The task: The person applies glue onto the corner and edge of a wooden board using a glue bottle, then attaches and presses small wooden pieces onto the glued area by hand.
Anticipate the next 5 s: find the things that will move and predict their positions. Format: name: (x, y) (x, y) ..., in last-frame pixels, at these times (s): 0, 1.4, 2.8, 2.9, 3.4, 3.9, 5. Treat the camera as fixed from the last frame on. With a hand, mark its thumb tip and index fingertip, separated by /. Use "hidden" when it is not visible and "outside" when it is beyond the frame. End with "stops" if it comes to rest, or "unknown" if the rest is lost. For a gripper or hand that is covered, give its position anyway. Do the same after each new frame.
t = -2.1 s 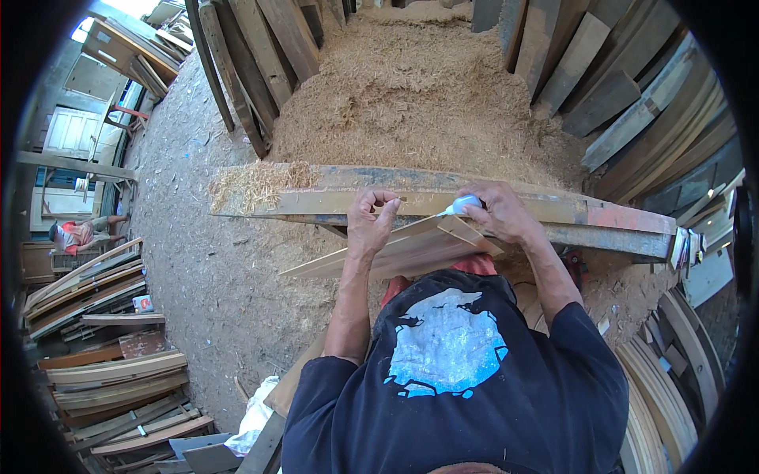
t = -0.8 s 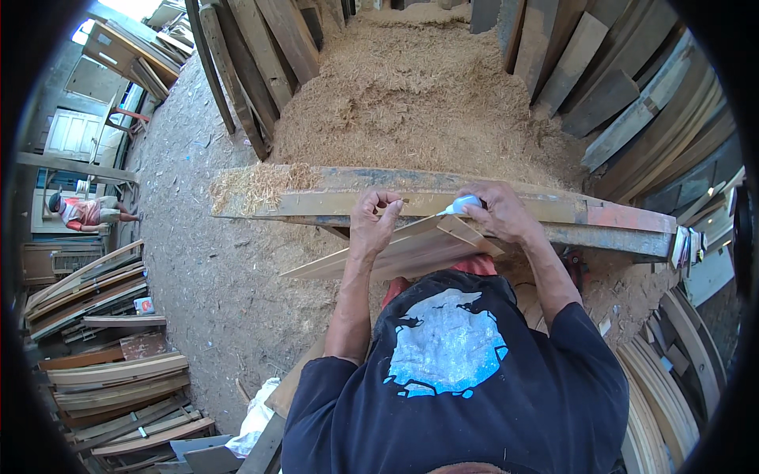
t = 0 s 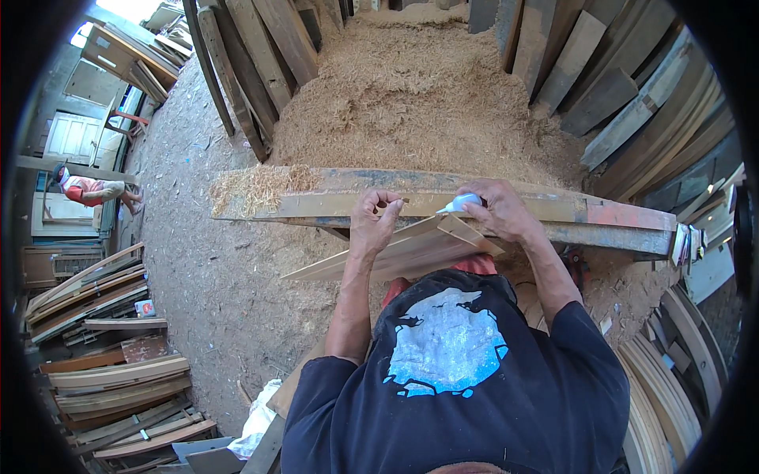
white glue bottle: (464, 204) (489, 200) (500, 203) stops
small thin wooden strip: (395, 203) (430, 211) hidden hidden hidden (443, 211) (437, 216)
left hand: (399, 202)/(396, 201) (434, 210)/(433, 205) (438, 213)/(435, 207) (438, 213)/(434, 207) (436, 214)/(433, 207) (439, 217)/(434, 208) (426, 223)/(425, 215)
right hand: (468, 207)/(463, 197) (488, 205)/(485, 194) (498, 208)/(500, 197) (498, 209)/(501, 199) (512, 207)/(518, 193) (449, 218)/(449, 213) (449, 216)/(451, 211)

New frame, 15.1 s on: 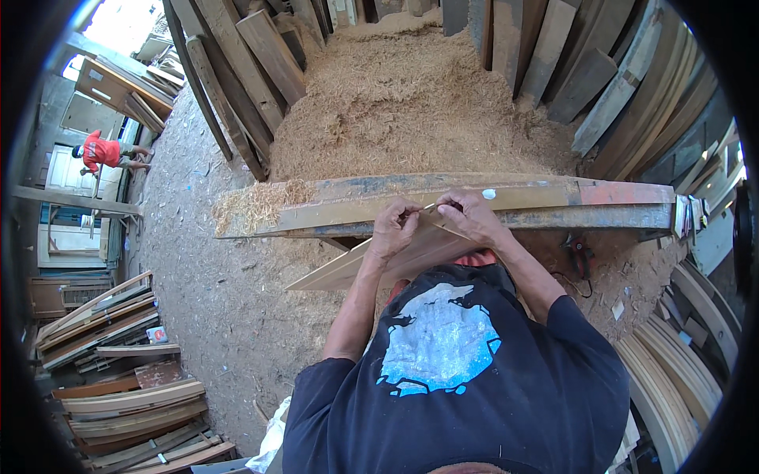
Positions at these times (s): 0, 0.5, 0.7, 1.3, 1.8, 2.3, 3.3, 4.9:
white glue bottle: (489, 193) (489, 193) (489, 193) (489, 193) (489, 193) (489, 193) (489, 193) (471, 204)
small thin wooden strip: (428, 207) (431, 208) (430, 209) (432, 209) (431, 209) (429, 208) (426, 210) (421, 193)
left hand: (418, 214)/(418, 208) (426, 208)/(422, 209) (426, 208)/(422, 210) (428, 210)/(422, 211) (427, 210)/(423, 211) (427, 210)/(423, 209) (419, 215)/(417, 211) (414, 199)/(409, 193)
right hand: (443, 210)/(442, 204) (440, 208)/(441, 204) (438, 208)/(439, 205) (444, 206)/(442, 204) (439, 210)/(440, 206) (445, 208)/(442, 198) (436, 207)/(434, 202) (474, 213)/(474, 193)

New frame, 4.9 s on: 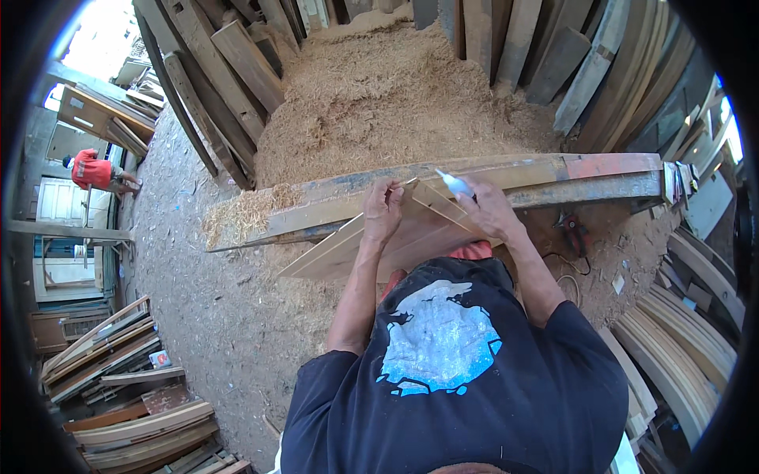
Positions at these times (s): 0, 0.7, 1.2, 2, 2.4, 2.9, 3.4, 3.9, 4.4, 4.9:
white glue bottle: (458, 186) (443, 190) (441, 189) (441, 188) (448, 187) (443, 188) (437, 188) (439, 185) (438, 191) (442, 193)
left hand: (400, 189)/(395, 183) (399, 189)/(403, 183) (400, 190)/(405, 176) (399, 190)/(404, 176) (400, 190)/(403, 175) (400, 190)/(402, 174) (400, 191)/(401, 173) (400, 192)/(401, 173) (391, 194)/(392, 177) (381, 205)/(382, 200)
right hand: (462, 195)/(460, 175) (447, 198)/(443, 182) (445, 198)/(440, 183) (447, 197)/(442, 182) (453, 195)/(447, 180) (448, 197)/(442, 181) (445, 199)/(438, 181) (446, 196)/(440, 177) (446, 199)/(442, 184) (448, 202)/(445, 188)

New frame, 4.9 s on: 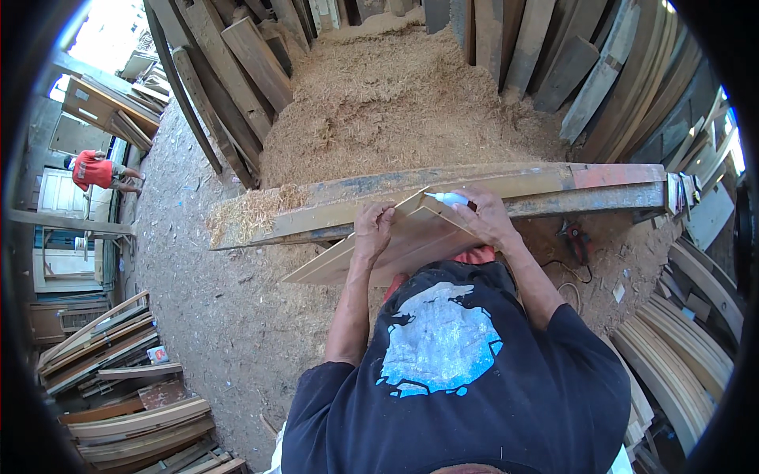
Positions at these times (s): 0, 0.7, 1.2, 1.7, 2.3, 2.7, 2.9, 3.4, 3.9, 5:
white glue bottle: (452, 199) (460, 195) (463, 193) (468, 186) (464, 189) (468, 186) (480, 175) (483, 182) (483, 186) (485, 179)
left hand: (390, 210)/(391, 204) (390, 210)/(390, 205) (400, 206)/(403, 192) (408, 204)/(413, 194) (408, 203)/(411, 194) (410, 194)/(409, 185) (407, 195)/(405, 188) (406, 202)/(404, 197) (405, 199)/(403, 194) (415, 200)/(412, 202)
right hand: (458, 209)/(455, 195) (463, 205)/(462, 190) (466, 202)/(463, 188) (468, 195)/(466, 184) (463, 197)/(462, 186) (469, 193)/(469, 183) (480, 185)/(482, 175) (486, 189)/(487, 178) (487, 195)/(489, 183) (424, 188)/(436, 197)

